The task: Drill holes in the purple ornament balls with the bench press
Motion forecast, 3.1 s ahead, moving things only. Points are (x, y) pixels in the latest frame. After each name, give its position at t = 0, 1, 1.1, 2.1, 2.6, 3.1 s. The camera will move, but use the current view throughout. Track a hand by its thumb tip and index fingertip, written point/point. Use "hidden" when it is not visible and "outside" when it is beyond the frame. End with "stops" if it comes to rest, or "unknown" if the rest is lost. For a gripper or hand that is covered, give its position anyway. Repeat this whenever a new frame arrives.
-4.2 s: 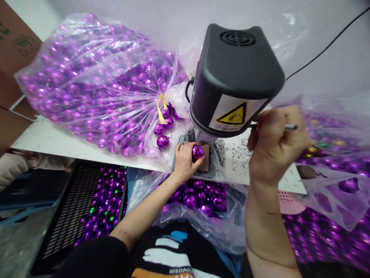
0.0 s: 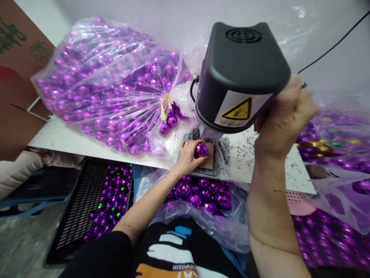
drill press lever with red knob: (277, 104) (251, 150) (250, 150) (276, 109) (280, 107) (280, 107)
left hand: (206, 156)/(203, 143) (206, 156)/(202, 144) (206, 156)/(202, 144) (206, 155)/(201, 143) (204, 199)/(200, 177) (161, 147)/(142, 137)
right hand: (298, 76)/(262, 108) (247, 150)/(243, 142) (246, 150)/(243, 142) (286, 99)/(259, 117) (297, 75)/(262, 106) (296, 75)/(267, 111)

